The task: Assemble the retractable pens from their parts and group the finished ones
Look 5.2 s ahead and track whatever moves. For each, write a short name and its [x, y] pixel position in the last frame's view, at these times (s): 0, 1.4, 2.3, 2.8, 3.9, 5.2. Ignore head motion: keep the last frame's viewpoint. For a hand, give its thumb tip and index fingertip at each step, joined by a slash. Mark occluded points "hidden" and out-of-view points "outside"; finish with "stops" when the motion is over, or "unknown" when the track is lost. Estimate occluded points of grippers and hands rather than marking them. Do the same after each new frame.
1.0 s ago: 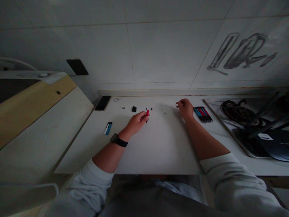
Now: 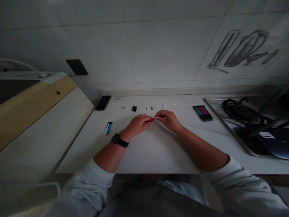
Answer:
red pen barrel: [150, 121] [163, 123] [159, 124] stops
black pen grip: [136, 108] [136, 108] [136, 108] [136, 108] [137, 109] [153, 114]
silver pen tip: [124, 107] [124, 107] hidden hidden hidden [146, 115]
left hand: [151, 123]/[153, 122] [145, 118]/[147, 114] [126, 112]/[125, 106] [127, 111]/[127, 110] [130, 105]/[129, 106] [146, 116]/[145, 114]
right hand: [155, 117]/[156, 119] [160, 124]/[159, 125] [157, 120]/[156, 122] [155, 120]/[153, 121] [142, 109]/[137, 108] [156, 115]/[154, 113]

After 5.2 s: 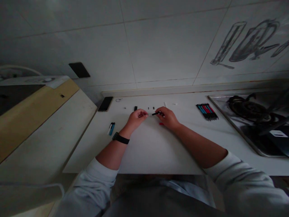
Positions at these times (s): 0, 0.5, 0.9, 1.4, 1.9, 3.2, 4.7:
black pen grip: [154, 114] [152, 115] [152, 116] [152, 116] [152, 116] [150, 120] [148, 117]
left hand: [147, 116]/[147, 115] [148, 116]/[148, 116] [148, 116]/[148, 120] [149, 118]/[148, 117] [148, 117]/[148, 117] [152, 122]/[151, 120] [148, 119]/[149, 119]
right hand: [158, 115]/[155, 113] [155, 116]/[153, 115] [156, 117]/[153, 116] [155, 117]/[153, 115] [155, 118]/[154, 114] [153, 120]/[152, 120] [157, 106]/[155, 106]

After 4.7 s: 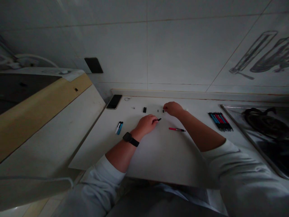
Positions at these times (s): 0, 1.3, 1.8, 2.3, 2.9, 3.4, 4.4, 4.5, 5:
white ink refill: [178, 111] [178, 111] [178, 111] [178, 111] [178, 111] [178, 113] [174, 121] stops
small dark pen spring: [163, 111] [164, 121] hidden hidden hidden hidden hidden hidden hidden
right hand: [166, 109]/[164, 109] [168, 122]/[166, 122] [167, 123]/[165, 123] [170, 115]/[169, 116] [181, 116]/[177, 115] [177, 122]/[176, 123] [171, 120]/[168, 121] stops

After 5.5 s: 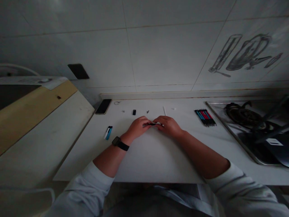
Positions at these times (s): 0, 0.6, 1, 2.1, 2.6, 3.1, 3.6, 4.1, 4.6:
red pen barrel: [163, 129] [163, 129] [165, 117] [160, 121] stops
black pen grip: [151, 124] [146, 117] [147, 119] [150, 121] stops
white ink refill: [158, 124] [148, 112] [153, 117] [154, 121] hidden hidden hidden hidden hidden
left hand: [151, 126]/[153, 125] [145, 119]/[146, 118] [147, 121]/[148, 120] [149, 122]/[151, 122] [149, 123]/[150, 126] [149, 123]/[147, 129] [150, 124]/[151, 121] [149, 122]/[148, 124] [148, 121]/[147, 125]
right hand: [155, 125]/[153, 123] [161, 127]/[162, 126] [161, 117]/[161, 118] [158, 122]/[158, 121] [157, 123]/[157, 123] stops

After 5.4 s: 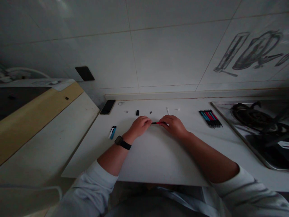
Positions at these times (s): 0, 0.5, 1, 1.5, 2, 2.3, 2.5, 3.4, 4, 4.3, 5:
red pen barrel: [161, 123] [162, 123] [162, 122] [170, 118] [173, 116] [174, 116] [174, 115] [206, 105] [211, 105] [202, 114] hidden
black pen grip: [154, 123] [154, 123] [154, 122] [168, 126] [172, 125] [173, 125] [173, 124] [200, 111] [206, 112] [203, 122] [204, 125]
silver pen tip: hidden hidden hidden [167, 131] [171, 130] [172, 129] [173, 129] [197, 116] hidden hidden hidden
right hand: [160, 123]/[159, 124] [160, 123]/[157, 123] [162, 122]/[159, 121] [171, 110]/[171, 107] [174, 108]/[175, 106] [175, 107]/[176, 106] [175, 107]/[176, 105] [211, 96]/[213, 96] [213, 97]/[216, 96] [198, 108]/[200, 107] [198, 113]/[199, 111]

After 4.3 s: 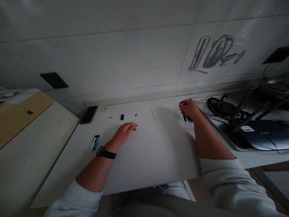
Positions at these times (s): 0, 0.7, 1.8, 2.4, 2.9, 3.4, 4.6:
blue pen barrel: [96, 143] [96, 143] [96, 143] [96, 143] [96, 143] hidden [132, 123]
left hand: [134, 125]/[137, 126] [134, 126]/[137, 127] [134, 127]/[137, 128] [135, 128]/[137, 127] [107, 127]/[102, 130] unknown
right hand: [179, 105]/[180, 104] [180, 110]/[181, 108] [181, 110]/[182, 108] [155, 116]/[152, 115] [145, 130]/[144, 131] [145, 130]/[144, 131] [141, 132]/[141, 130]

